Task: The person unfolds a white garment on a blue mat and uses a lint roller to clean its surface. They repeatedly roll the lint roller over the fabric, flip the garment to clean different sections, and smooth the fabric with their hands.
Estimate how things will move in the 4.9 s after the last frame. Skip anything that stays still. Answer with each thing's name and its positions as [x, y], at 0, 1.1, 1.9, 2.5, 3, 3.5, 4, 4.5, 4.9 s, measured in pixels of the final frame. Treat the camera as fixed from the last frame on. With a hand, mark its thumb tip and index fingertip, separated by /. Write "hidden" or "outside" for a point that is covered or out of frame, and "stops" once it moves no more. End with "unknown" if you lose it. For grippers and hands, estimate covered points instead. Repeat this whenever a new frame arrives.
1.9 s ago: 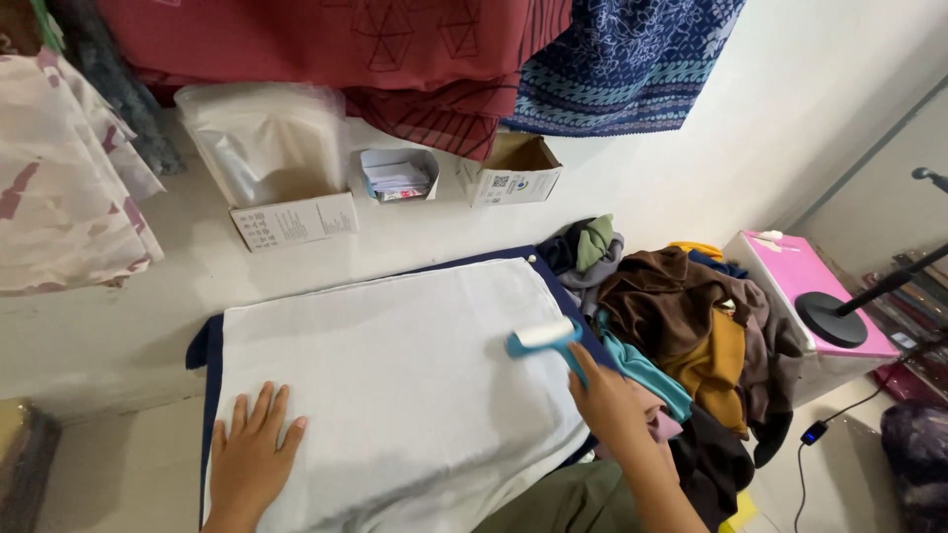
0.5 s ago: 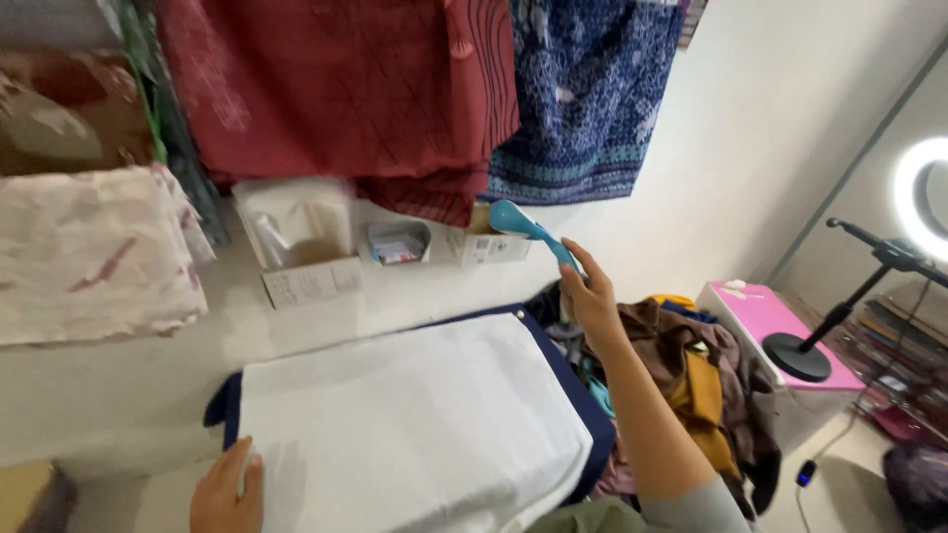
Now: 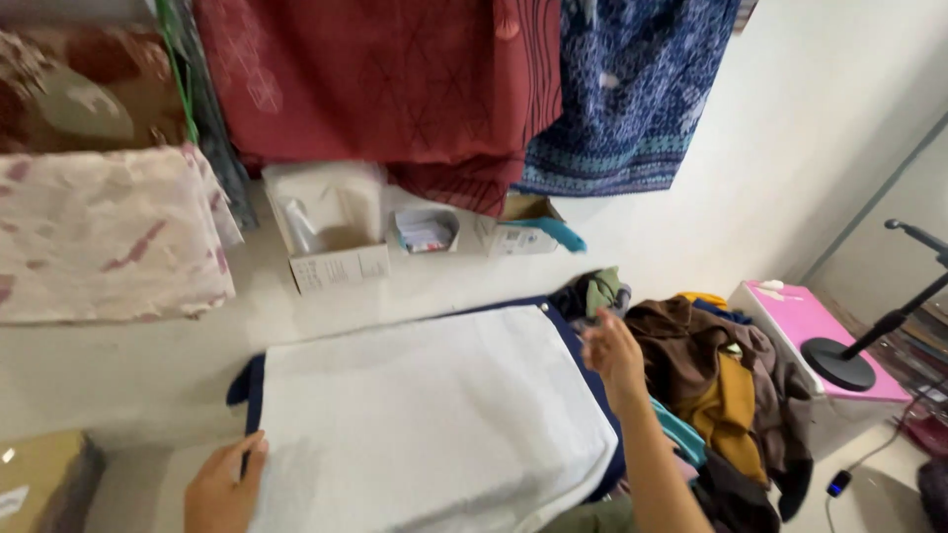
white embroidered garment: [430, 422] [432, 436] [438, 448] [441, 449] [443, 450] [441, 448] [442, 443] [435, 444] [443, 452]
left hand: [263, 454]/[256, 444] outside [220, 523]/[233, 524] [212, 473]/[214, 475] outside [212, 499]/[228, 487] [251, 513]/[264, 500] outside outside/[250, 531]
right hand: [612, 324]/[599, 310] [595, 457]/[593, 452] [621, 418]/[618, 416] [619, 398]/[619, 395] [631, 435]/[633, 423] [635, 412]/[625, 409] [634, 433]/[622, 431] [630, 479]/[625, 472] [632, 492]/[624, 448]

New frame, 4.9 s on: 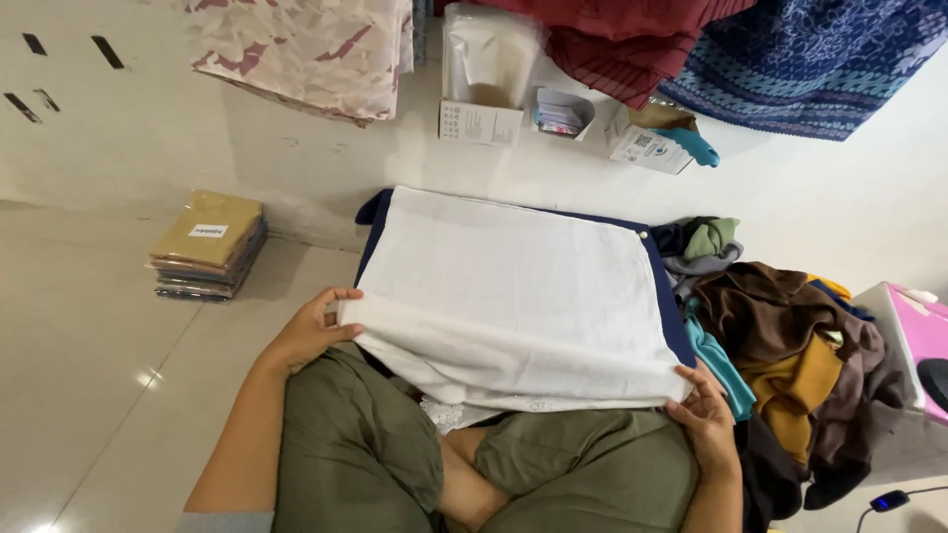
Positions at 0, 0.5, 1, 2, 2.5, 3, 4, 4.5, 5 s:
white embroidered garment: [511, 311] [516, 307] [517, 296] [507, 307] [506, 267] [489, 281] [499, 283] [498, 295] [511, 295]
left hand: [357, 335]/[360, 298] [356, 309]/[365, 247] [345, 292]/[365, 229] [316, 343]/[331, 319] [348, 178]/[370, 143] [377, 216]/[388, 186] [404, 256]/[399, 251] [409, 307]/[395, 315] [353, 294]/[351, 299]
right hand: [668, 406]/[676, 371] [681, 383]/[703, 324] [680, 361]/[703, 312] [706, 395]/[706, 383] [708, 212]/[707, 194] [637, 252]/[630, 229] [645, 301]/[649, 313] [605, 334]/[611, 342] [692, 337]/[687, 343]

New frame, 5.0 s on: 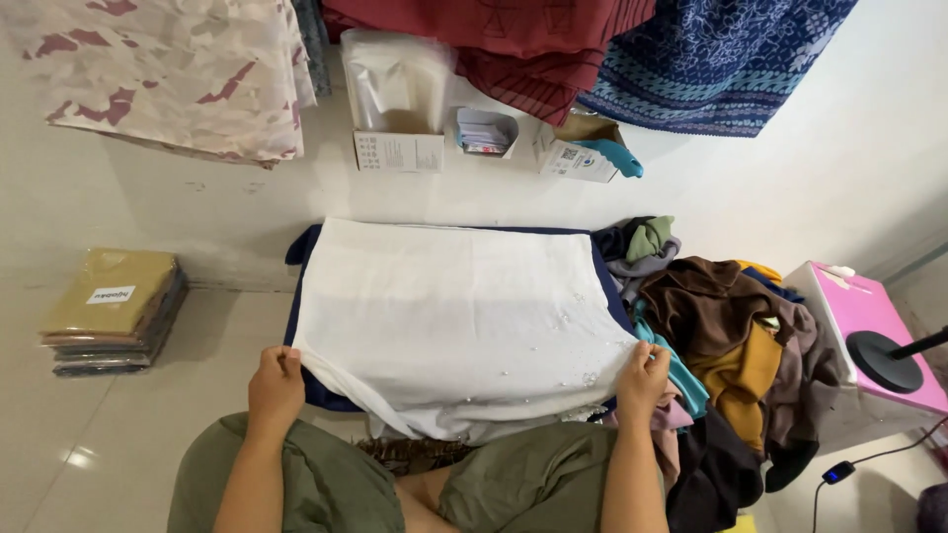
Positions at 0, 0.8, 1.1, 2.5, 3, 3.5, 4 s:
blue lint roller: [612, 152] [612, 152] [612, 152] [598, 124] [380, 358] [317, 270] [421, 343]
white embroidered garment: [462, 326] [457, 329] [454, 332] [443, 323] stops
left hand: [290, 350]/[289, 354] [295, 379]/[299, 344] [278, 387]/[277, 349] [280, 310]/[282, 301] [256, 308]/[265, 301] [254, 305]/[263, 298] [341, 322]/[333, 297]
right hand: [645, 343]/[641, 349] [633, 357]/[640, 344] [629, 370]/[636, 358] [616, 145]/[624, 119] [404, 387]/[397, 358] [333, 300]/[330, 277] [434, 387]/[435, 354]

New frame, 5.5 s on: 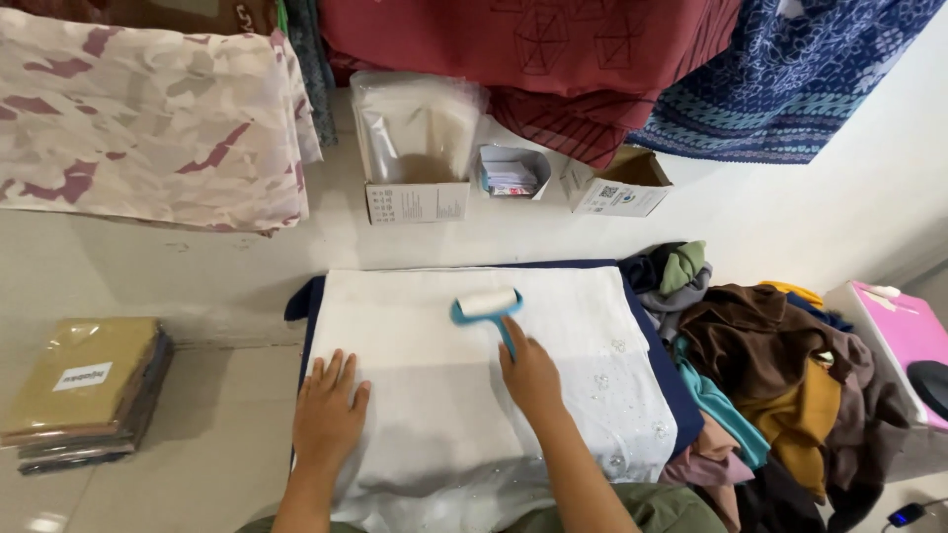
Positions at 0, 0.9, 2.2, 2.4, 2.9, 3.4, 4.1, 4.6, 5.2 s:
blue lint roller: [490, 311] [536, 280] [629, 336] [619, 294] [633, 307] [700, 238] [649, 189] stops
white embroidered garment: [481, 388] [481, 388] [481, 388] [481, 388] [481, 388] [481, 388] [479, 392] [489, 400] [493, 405]
left hand: [367, 386]/[351, 358] [365, 390]/[350, 362] [368, 398]/[355, 373] [367, 398]/[354, 373] [364, 397]/[349, 373] [338, 389]/[327, 367] [323, 439]/[299, 419] [322, 472]/[288, 505] [303, 507]/[294, 513]
right hand: [505, 352]/[509, 321] [551, 310]/[556, 286] [648, 370]/[654, 341] [636, 327]/[641, 301] [652, 343]/[654, 315] [732, 287]/[738, 252] [718, 355]/[704, 346] [689, 431]/[701, 435] [680, 451]/[684, 455]

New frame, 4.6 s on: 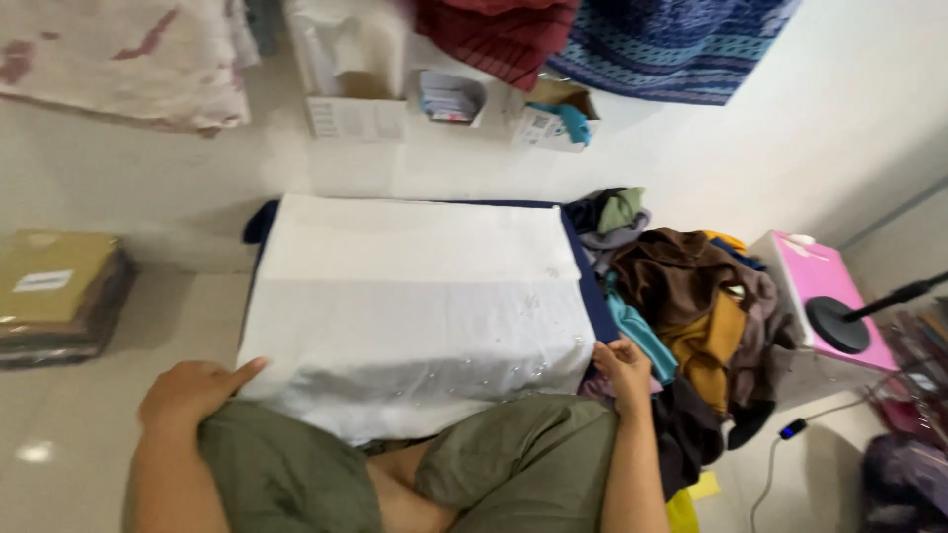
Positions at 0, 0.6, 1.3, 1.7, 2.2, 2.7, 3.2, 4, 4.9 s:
blue lint roller: [567, 117] [567, 117] [567, 117] [567, 117] [567, 117] [567, 117] [551, 89] [284, 224] [347, 241]
white embroidered garment: [419, 311] [425, 316] [421, 284] [415, 285] [417, 288] [402, 274] stops
left hand: [261, 366]/[231, 398] [244, 396]/[236, 405] [203, 161]/[201, 166] [265, 180]/[255, 187] [286, 204]/[275, 208] [233, 260]/[226, 256] [247, 292]/[241, 280] [266, 307]/[258, 290] [294, 280]/[281, 253]
right hand: [601, 347]/[611, 350] [592, 365]/[596, 368] [635, 190]/[634, 188] [571, 198]/[574, 195] [558, 215]/[566, 219] [576, 93]/[581, 103] [567, 143]/[569, 123] [306, 247]/[304, 230] [358, 276]/[361, 249]

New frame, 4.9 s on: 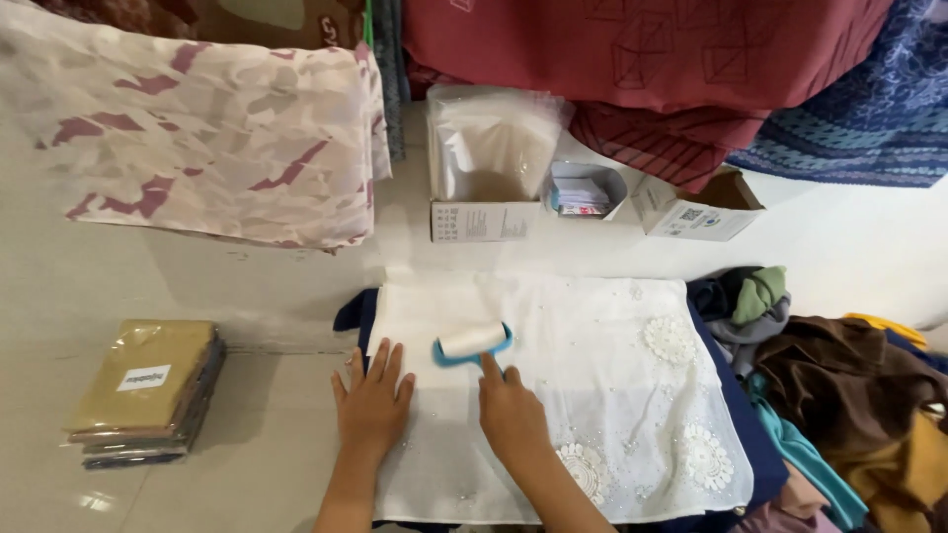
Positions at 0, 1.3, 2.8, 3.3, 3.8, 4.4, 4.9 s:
blue lint roller: [476, 346] [606, 361] [755, 221] stops
white embroidered garment: [555, 400] [555, 400] [555, 400] [556, 395] [547, 391] [556, 377] [560, 364]
left hand: [412, 379]/[397, 346] [411, 377]/[393, 346] [402, 412]/[391, 390] outside/[515, 473] [450, 471]/[460, 451] [391, 430]/[411, 417] [374, 365]/[378, 362]
right hand: [484, 384]/[486, 352] [618, 395]/[620, 369] [807, 282]/[771, 257] [592, 518]/[572, 464] [636, 494]/[601, 443] [730, 456]/[717, 426] [742, 403]/[741, 383]

